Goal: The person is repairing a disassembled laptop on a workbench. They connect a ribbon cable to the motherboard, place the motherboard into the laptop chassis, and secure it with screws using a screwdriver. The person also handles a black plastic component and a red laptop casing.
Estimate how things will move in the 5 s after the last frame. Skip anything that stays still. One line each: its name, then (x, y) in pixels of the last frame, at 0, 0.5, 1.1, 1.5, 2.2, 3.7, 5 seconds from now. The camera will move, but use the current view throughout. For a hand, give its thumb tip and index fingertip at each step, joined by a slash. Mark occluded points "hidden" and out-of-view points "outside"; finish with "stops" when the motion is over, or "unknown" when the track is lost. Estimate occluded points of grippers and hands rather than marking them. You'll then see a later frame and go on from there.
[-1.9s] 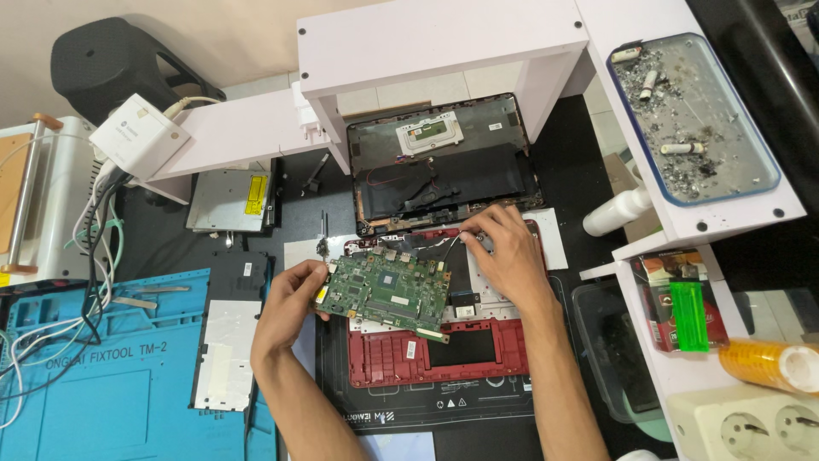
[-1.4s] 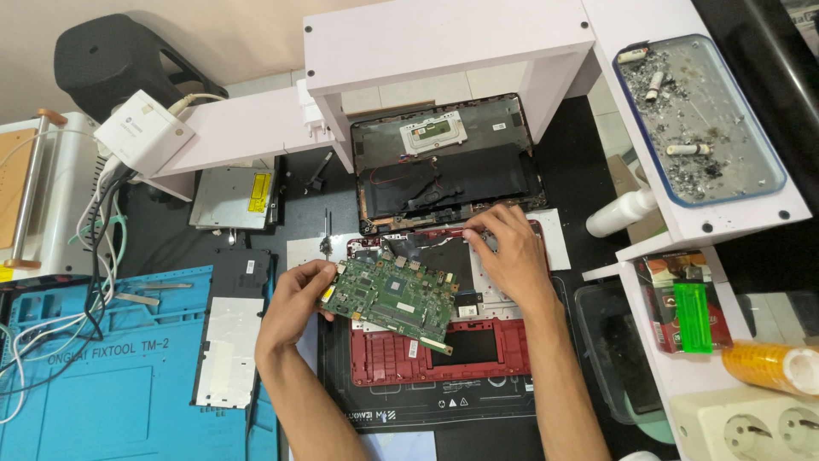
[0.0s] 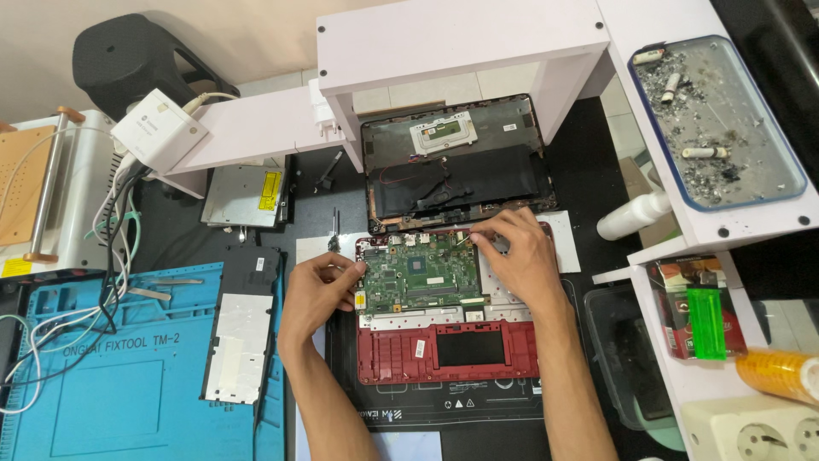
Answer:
right hand: (475, 236)/(476, 230) (472, 243)/(473, 232) (483, 257)/(470, 230) (478, 257)/(474, 228) (476, 247)/(475, 230) (473, 265)/(478, 242) (466, 249)/(473, 231)

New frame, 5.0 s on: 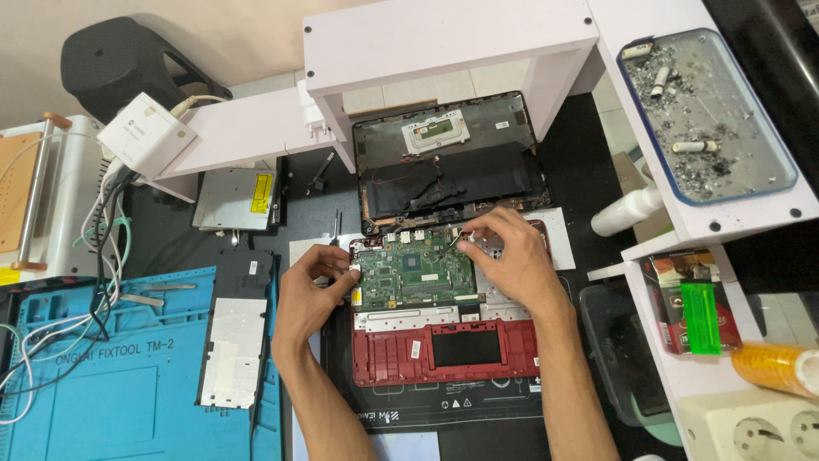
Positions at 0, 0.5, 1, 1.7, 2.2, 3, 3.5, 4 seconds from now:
green laptop motherboard: (413, 268) (394, 272) (384, 269) (377, 273) (380, 263) (412, 265) (421, 266) (470, 261)
left hand: (358, 277)/(349, 261) (355, 274)/(347, 264) (353, 274)/(347, 265) (352, 275)/(346, 264) (354, 275)/(348, 266) (356, 275)/(347, 267) (359, 275)/(353, 266) (444, 268)/(428, 260)
right hand: (460, 248)/(466, 230) (398, 238)/(396, 222) (394, 225)/(399, 224) (379, 237)/(383, 230) (424, 257)/(427, 230) (463, 278)/(472, 240) (474, 278)/(485, 239) (476, 278)/(486, 232)

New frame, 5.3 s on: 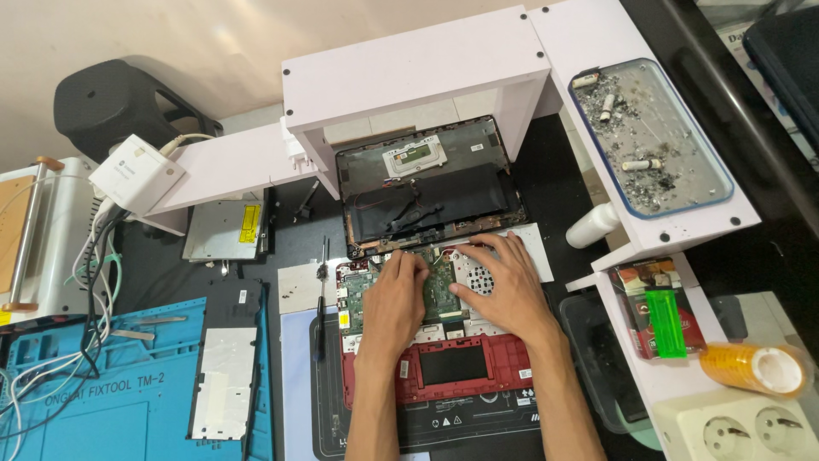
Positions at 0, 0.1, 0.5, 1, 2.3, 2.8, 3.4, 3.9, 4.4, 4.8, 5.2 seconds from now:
green laptop motherboard: (427, 288) (430, 288) (363, 306) stops
left hand: (420, 271)/(419, 271) (425, 273)/(422, 272) (441, 293)/(439, 286) (375, 311)/(366, 294) (348, 302)/(352, 296) (335, 277)/(335, 267) (343, 279)/(343, 268) (341, 279)/(340, 271) (344, 283)/(342, 270) (342, 280)/(342, 265) (336, 279)/(341, 262)
right hand: (455, 290)/(461, 248) (455, 289)/(460, 248) (453, 293)/(458, 253) (453, 299)/(455, 262) (366, 269)/(371, 269) (361, 275)/(361, 271) (357, 276)/(359, 272) (354, 283)/(358, 276) (354, 278)/(362, 275) (354, 277)/(359, 273) (354, 275)/(355, 266)

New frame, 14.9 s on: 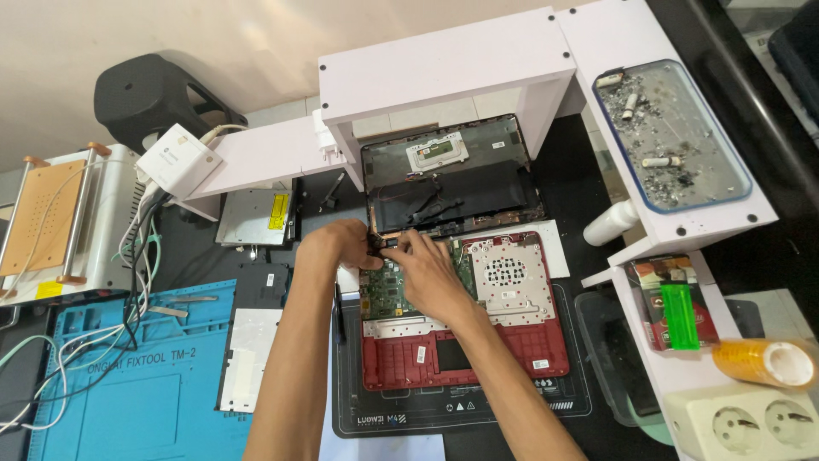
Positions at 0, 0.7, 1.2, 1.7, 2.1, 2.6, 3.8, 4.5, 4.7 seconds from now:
black screwdriver: (340, 312) (340, 312) (340, 312) (340, 312) (340, 312) (340, 312) (333, 345) (313, 339) (320, 337)
left hand: (379, 269)/(363, 254) (377, 266)/(361, 240) (384, 336)/(369, 316) (387, 342)/(371, 322) (378, 343)/(374, 325) (373, 339)/(375, 327) (318, 369)/(316, 365) (309, 374)/(302, 374) (319, 369)/(310, 374)
right hand: (415, 271)/(385, 251) (507, 311)/(516, 272) (530, 318)/(540, 282) (535, 317)/(539, 286) (535, 318)/(534, 287) (532, 319)/(532, 293) (525, 322)/(534, 294) (472, 279)/(463, 262) (460, 282)/(449, 272)

